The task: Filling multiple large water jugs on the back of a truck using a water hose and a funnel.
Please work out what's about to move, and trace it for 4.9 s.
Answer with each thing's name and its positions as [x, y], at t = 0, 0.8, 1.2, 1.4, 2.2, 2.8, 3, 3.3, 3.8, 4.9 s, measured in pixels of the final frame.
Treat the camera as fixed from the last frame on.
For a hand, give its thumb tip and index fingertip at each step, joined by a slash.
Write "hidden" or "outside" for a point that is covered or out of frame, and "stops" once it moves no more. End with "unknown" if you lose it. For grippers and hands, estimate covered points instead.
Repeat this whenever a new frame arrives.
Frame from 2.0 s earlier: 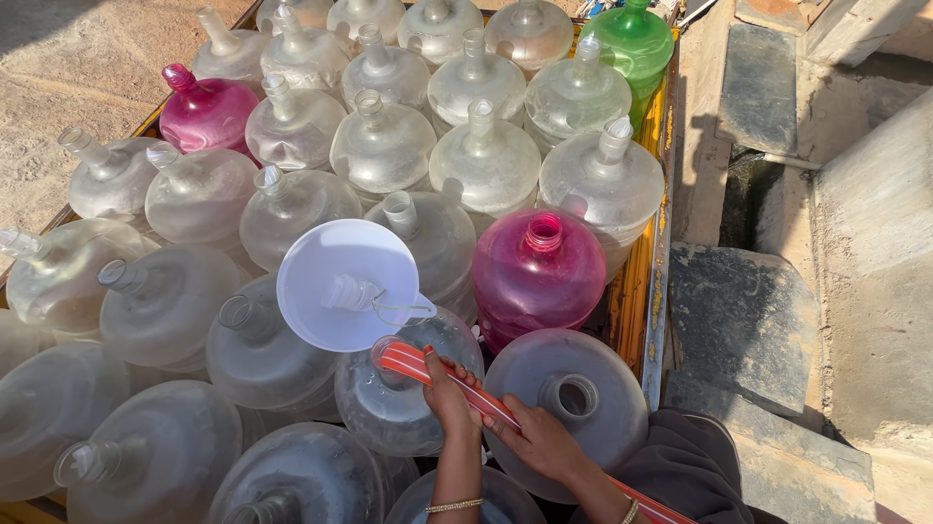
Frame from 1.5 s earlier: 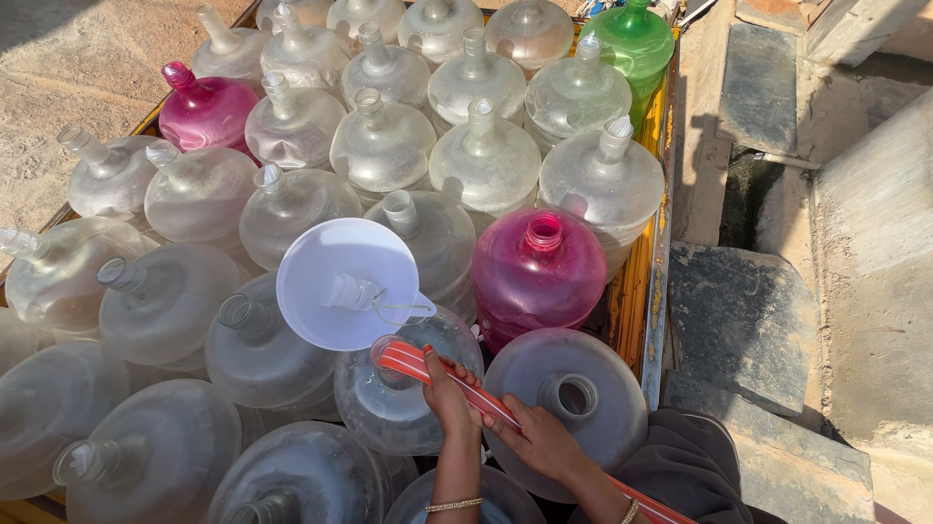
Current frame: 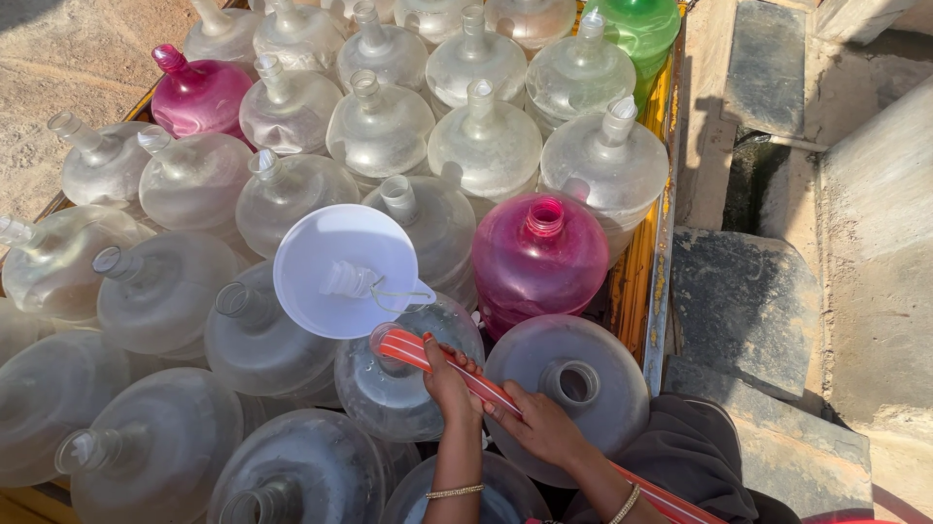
red hose with white stripes: [496, 396] [501, 409] [499, 411] [499, 412] [498, 410] [490, 412] [490, 413] [490, 414] [489, 401] [508, 392]
left hand: [428, 337]/[447, 354] [430, 348]/[450, 366] [431, 347]/[450, 365] [432, 346]/[450, 365] [439, 339]/[455, 358] [435, 338]/[449, 358] [435, 340]/[450, 359] [433, 342]/[448, 362] [437, 327]/[451, 349] [457, 324]/[466, 324]
right hand: [487, 405]/[504, 404] [490, 417]/[509, 417] [487, 418]/[506, 419] [488, 419]/[505, 420] [486, 415]/[503, 416] [477, 416]/[497, 421] [478, 417]/[497, 422] [478, 419]/[497, 422] [476, 405]/[495, 409] [495, 397]/[513, 399]

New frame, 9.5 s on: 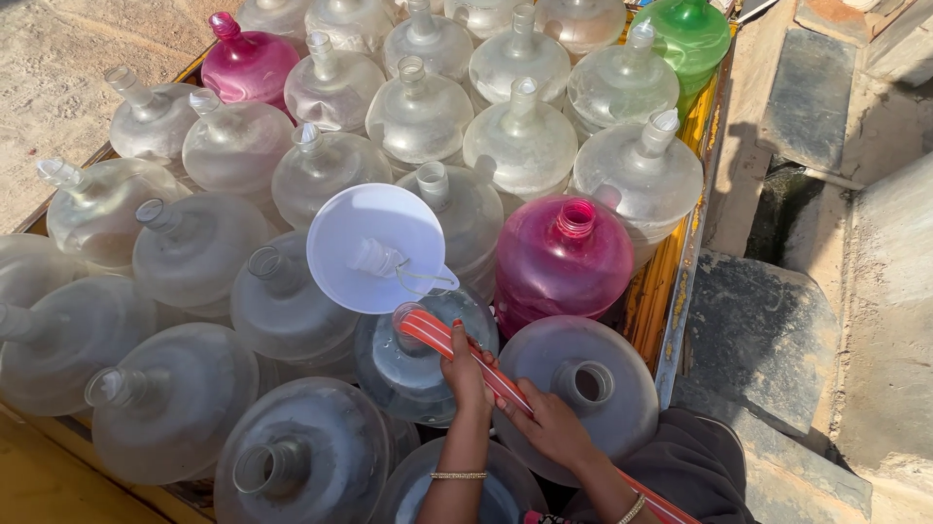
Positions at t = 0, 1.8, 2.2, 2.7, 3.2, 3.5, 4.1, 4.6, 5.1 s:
red hose with white stripes: [507, 390] [342, 431] [375, 379] [390, 336] [413, 346] [430, 346] [432, 356] [442, 358] [448, 359]
left hand: [456, 326]/[465, 330] [170, 299]/[218, 275] [219, 261]/[240, 262] [332, 288]/[298, 294] [362, 312]/[363, 312] [382, 310]/[380, 311] [382, 325]/[380, 329] [405, 321]/[405, 325] [407, 324]/[408, 327]
right hand: [499, 402]/[520, 403] [464, 485]/[474, 457] [379, 404]/[418, 388] [384, 353]/[414, 329] [403, 362]/[418, 330] [425, 369]/[442, 340] [429, 374]/[445, 345] [440, 381]/[457, 350] [460, 389]/[473, 359]

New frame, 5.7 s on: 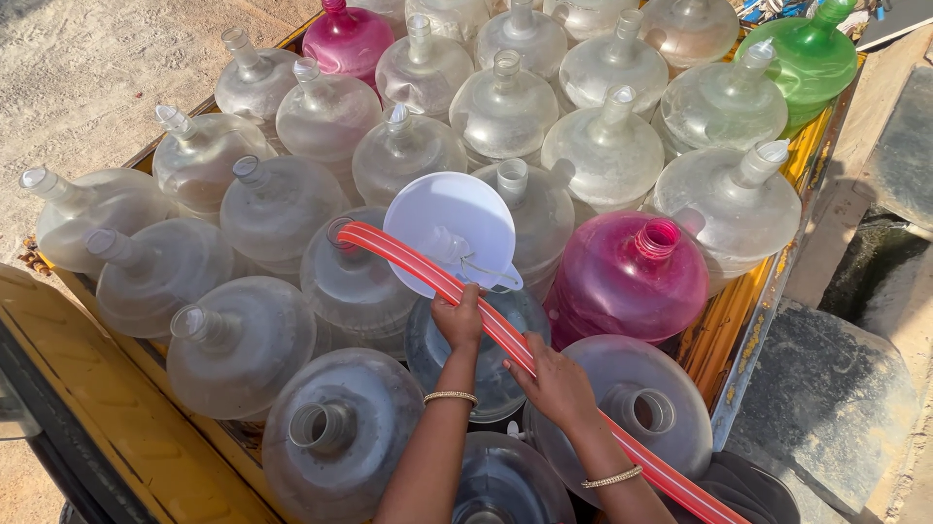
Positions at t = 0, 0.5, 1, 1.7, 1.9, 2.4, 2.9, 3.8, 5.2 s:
red hose with white stripes: [506, 335] [504, 333] [504, 335] [508, 337] [505, 337] [510, 338] [515, 341] [522, 318] [519, 326]
small white plastic jug stopper: [189, 320] [189, 320] [189, 320] [189, 320] [189, 320] [189, 320] [189, 320] [190, 274] hidden
left hand: [473, 285]/[474, 288] [470, 282]/[471, 285] [471, 283]/[472, 286] [476, 283]/[475, 288] [473, 284]/[473, 287] [477, 286]/[476, 290] [480, 287]/[481, 294] [238, 259]/[210, 270] [523, 239]/[513, 242]
right hand: [506, 362]/[526, 339] [503, 358]/[524, 337] [502, 361]/[524, 338] [505, 363]/[527, 341] [502, 363]/[526, 340] [509, 366]/[531, 342] [518, 369]/[538, 345] [533, 355]/[555, 338] [523, 359]/[545, 340]

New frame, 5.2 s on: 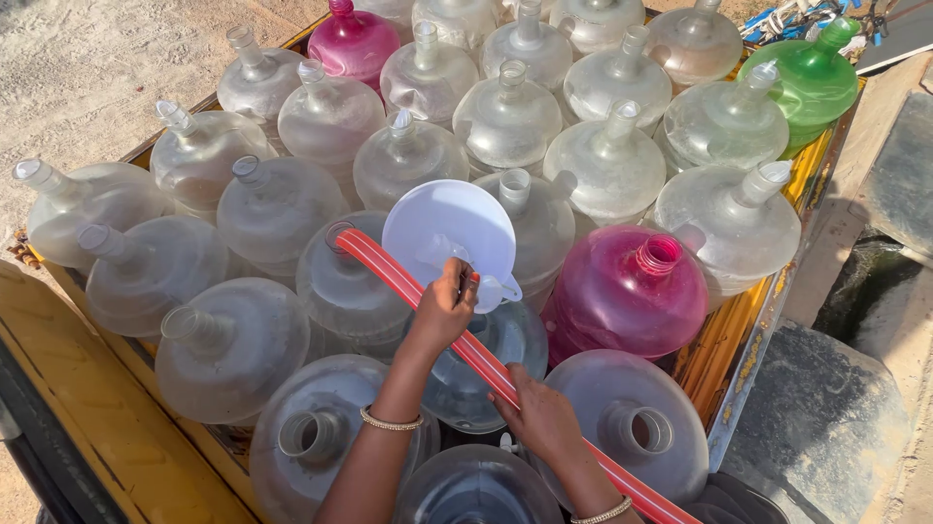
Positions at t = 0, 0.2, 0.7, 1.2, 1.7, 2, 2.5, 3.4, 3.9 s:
red hose with white stripes: [484, 361] [482, 366] [477, 372] [473, 378] [476, 377] [477, 379] [475, 379] [478, 382] [491, 370]
left hand: [479, 276]/[469, 279] [498, 295]/[479, 283] [463, 287]/[462, 279] [502, 311]/[452, 302] [497, 309]/[460, 295] [501, 310]/[470, 294] [479, 300]/[468, 295] [480, 271]/[463, 301] [492, 257]/[472, 289]
right hand: [491, 394]/[511, 373] [486, 395]/[509, 375] [478, 401]/[503, 384] [471, 403]/[493, 381] [473, 402]/[495, 381] [473, 404]/[494, 381] [473, 403]/[494, 381] [479, 403]/[498, 383] [494, 391]/[513, 370]

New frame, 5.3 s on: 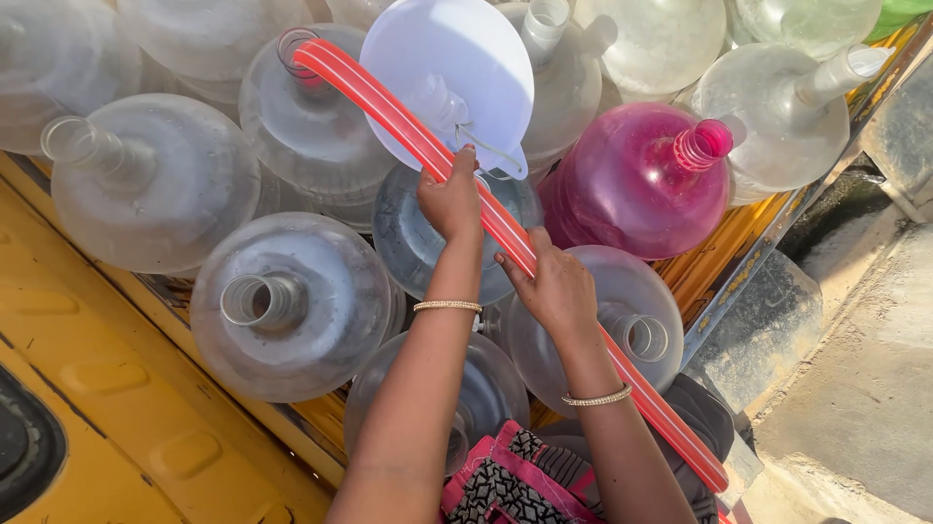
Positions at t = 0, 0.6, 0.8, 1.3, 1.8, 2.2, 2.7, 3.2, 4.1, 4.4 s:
red hose with white stripes: [510, 236] [527, 242] [529, 243] [545, 224] [544, 233] [540, 235] [542, 237] [544, 228] [540, 235] [532, 235]
left hand: [470, 148]/[460, 152] [490, 156]/[493, 171] [488, 157]/[494, 174] [486, 148]/[496, 167] [508, 161]/[495, 181] [499, 172]/[490, 183] [503, 175]/[493, 188] [503, 162]/[491, 177] [501, 170]/[488, 183] [492, 168]/[479, 181]
right hand: [497, 256]/[531, 243] [517, 283]/[548, 251] [547, 319]/[571, 276] [595, 307]/[601, 257] [588, 304]/[594, 265] [597, 310]/[579, 281] [605, 309]/[583, 279] [606, 300]/[585, 270] [603, 304]/[581, 278] [593, 304]/[574, 276]

